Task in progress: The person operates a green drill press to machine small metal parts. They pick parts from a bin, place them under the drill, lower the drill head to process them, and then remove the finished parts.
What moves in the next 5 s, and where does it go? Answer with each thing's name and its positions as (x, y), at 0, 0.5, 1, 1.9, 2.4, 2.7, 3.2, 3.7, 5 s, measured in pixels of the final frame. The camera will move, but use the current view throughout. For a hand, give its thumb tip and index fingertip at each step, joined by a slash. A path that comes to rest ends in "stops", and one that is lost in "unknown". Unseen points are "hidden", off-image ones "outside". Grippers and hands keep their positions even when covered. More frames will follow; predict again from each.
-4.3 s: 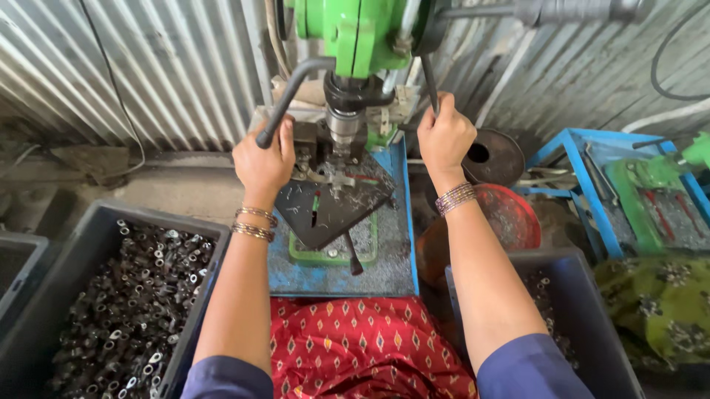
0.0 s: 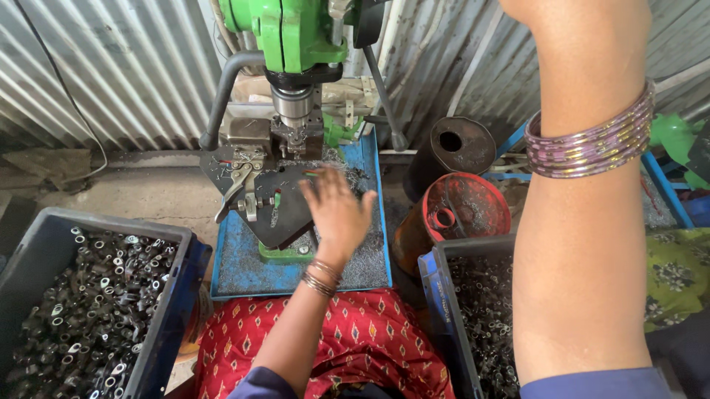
left hand: (371, 191)/(334, 165) (381, 177)/(347, 161) (392, 185)/(375, 170) (236, 279)/(219, 268) (271, 267)/(221, 249) (261, 277)/(228, 263) (263, 261)/(212, 246) (252, 259)/(220, 242) (250, 246)/(230, 234)

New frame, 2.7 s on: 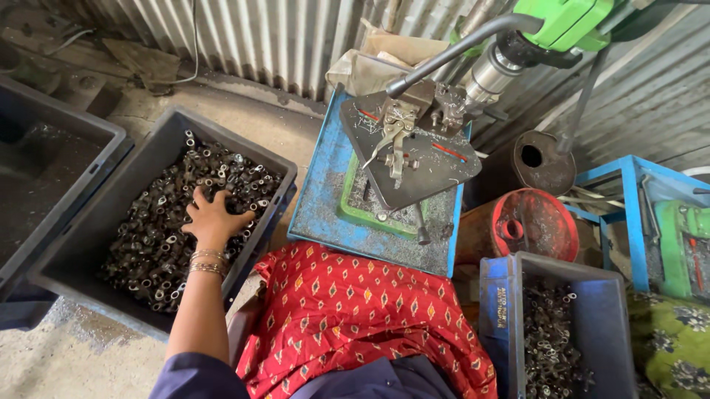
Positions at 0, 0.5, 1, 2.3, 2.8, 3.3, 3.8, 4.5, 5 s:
handful of small metal parts: hidden hidden hidden (244, 165) (241, 148) (241, 143) (245, 144) (361, 134) (476, 76)
left hand: (256, 215)/(228, 191) (263, 200)/(218, 169) (253, 194)/(227, 166) (255, 181)/(239, 163) (260, 165)/(232, 149) (255, 169)/(238, 149) (253, 159)/(233, 144) (348, 150)/(338, 138) (435, 83)/(437, 88)
right hand: (475, 306)/(485, 300) (652, 240)/(670, 234) (461, 282)/(465, 278) (439, 270)/(440, 266) (436, 255)/(435, 252) (435, 253)/(436, 249) (435, 252)/(436, 247) (423, 179)/(414, 172) (474, 85)/(453, 85)

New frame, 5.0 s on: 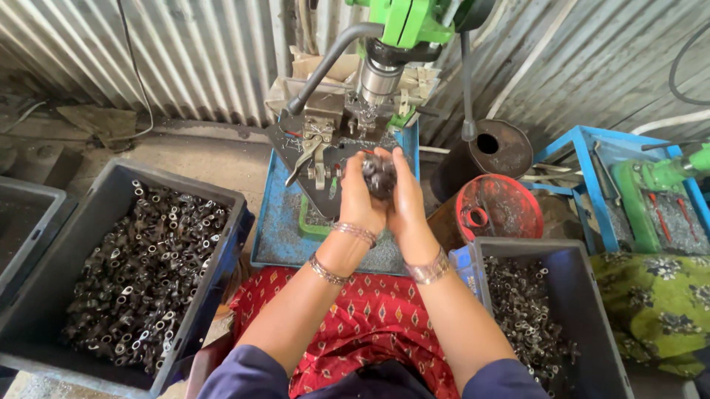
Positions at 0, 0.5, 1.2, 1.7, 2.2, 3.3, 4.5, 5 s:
handful of small metal parts: (378, 174) (366, 190) (366, 190) (366, 190) (366, 190) (366, 190) (366, 190) hidden
handful of small metal parts: hidden hidden hidden hidden (202, 254) (203, 257) (367, 269) (382, 192)
left hand: (359, 154)/(366, 155) (346, 162)/(349, 152) (205, 258)/(184, 245) (248, 243)/(204, 219) (238, 266)/(216, 233) (229, 264)/(205, 240) (386, 282)/(375, 263) (392, 222)/(363, 177)
right hand: (401, 151)/(380, 151) (393, 144)/(404, 129) (369, 211)/(402, 170) (448, 347)/(473, 322) (434, 355)/(444, 330) (427, 357)/(436, 335) (396, 267)/(381, 238) (400, 183)/(379, 168)

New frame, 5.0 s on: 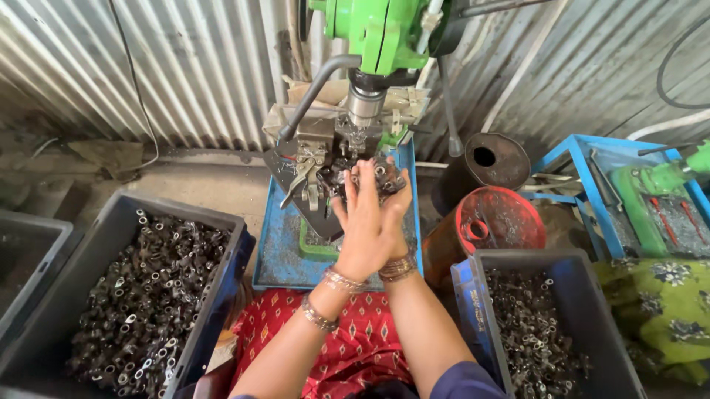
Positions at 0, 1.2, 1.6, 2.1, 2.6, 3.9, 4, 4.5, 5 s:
metal toggle clamp: (305, 175) (305, 175) (305, 175) (305, 175) (308, 158) (298, 173) stops
small dark metal part: hidden hidden hidden hidden hidden (362, 209) (358, 213) (358, 181) (388, 174)
left hand: (394, 207)/(364, 165) (360, 211)/(329, 186) (344, 197)/(321, 175) (336, 199)/(322, 185) (345, 200)/(335, 181) (356, 222)/(312, 183) (357, 221)/(314, 184) (359, 222)/(309, 181) (358, 223)/(316, 195)
right hand: (400, 171)/(379, 158) (379, 160)/(384, 142) (342, 176)/(374, 148) (420, 173)/(411, 166) (366, 203)/(370, 189) (358, 216)/(367, 206) (357, 223)/(364, 211) (356, 185)/(366, 178) (399, 179)/(389, 176)

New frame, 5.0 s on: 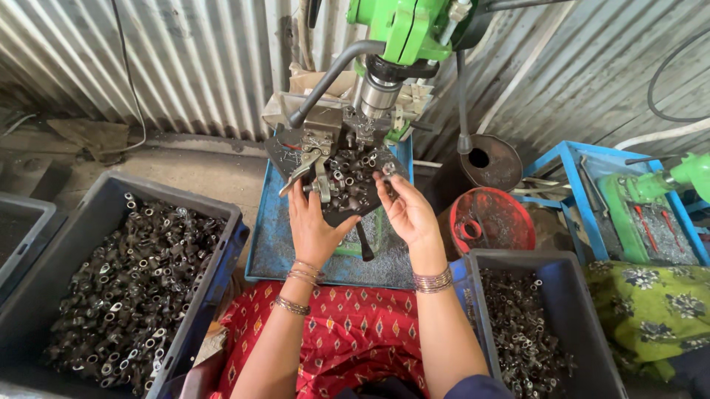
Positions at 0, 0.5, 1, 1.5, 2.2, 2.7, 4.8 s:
metal toggle clamp: (312, 170) (312, 167) (315, 168) (316, 169) (318, 171) (316, 174) (327, 166)
small dark metal part: (387, 172) (370, 160) (372, 157) (373, 152) (366, 158) (370, 152) hidden
left hand: (356, 219)/(315, 189) (354, 220)/(314, 189) (357, 220)/(318, 190) (359, 221)/(320, 193) (362, 222)/(323, 196) (360, 222)/(317, 190) (320, 115)/(308, 113)
right hand: (398, 178)/(388, 174) (361, 165)/(368, 150) (363, 155)/(378, 146) (364, 156)/(379, 143) (368, 164)/(377, 156) (366, 158)/(380, 147) unknown

